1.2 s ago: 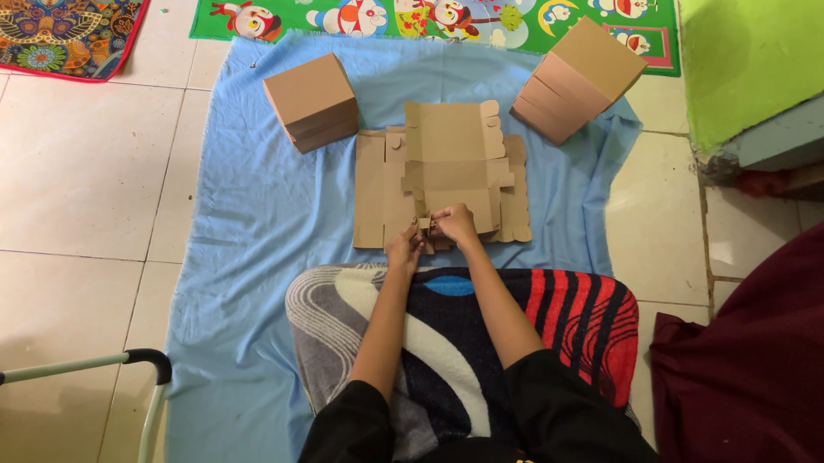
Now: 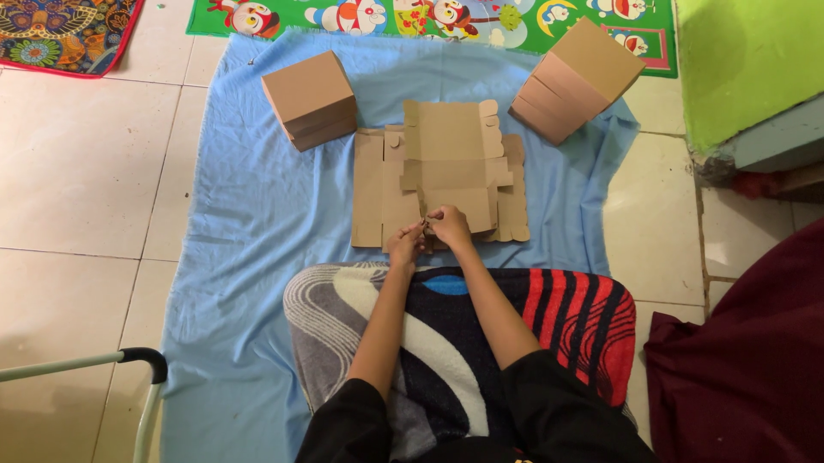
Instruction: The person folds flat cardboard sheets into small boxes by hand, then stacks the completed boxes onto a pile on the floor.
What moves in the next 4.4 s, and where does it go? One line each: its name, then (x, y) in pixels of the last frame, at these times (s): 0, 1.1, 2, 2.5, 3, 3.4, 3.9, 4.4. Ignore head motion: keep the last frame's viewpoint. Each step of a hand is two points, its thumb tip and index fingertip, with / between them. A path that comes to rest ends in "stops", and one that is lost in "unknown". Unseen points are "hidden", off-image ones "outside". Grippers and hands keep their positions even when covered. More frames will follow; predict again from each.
flat brown die-cut cardboard sheet: (453, 170) (475, 186) (474, 185) (478, 189) (481, 191) (479, 192) (467, 193) (462, 193)
left hand: (425, 221)/(420, 226) (433, 233)/(434, 228) (427, 235)/(432, 227) (422, 235)/(426, 225) (427, 234)/(428, 214) (461, 223)/(461, 202) (519, 212)/(499, 196) (493, 195)/(496, 182)
right hand: (431, 227)/(431, 215) (500, 234)/(514, 213) (498, 239)/(519, 211) (501, 249)/(512, 217) (506, 239)/(511, 217) (505, 242)/(507, 227) (507, 232)/(501, 217) (495, 237)/(499, 218)

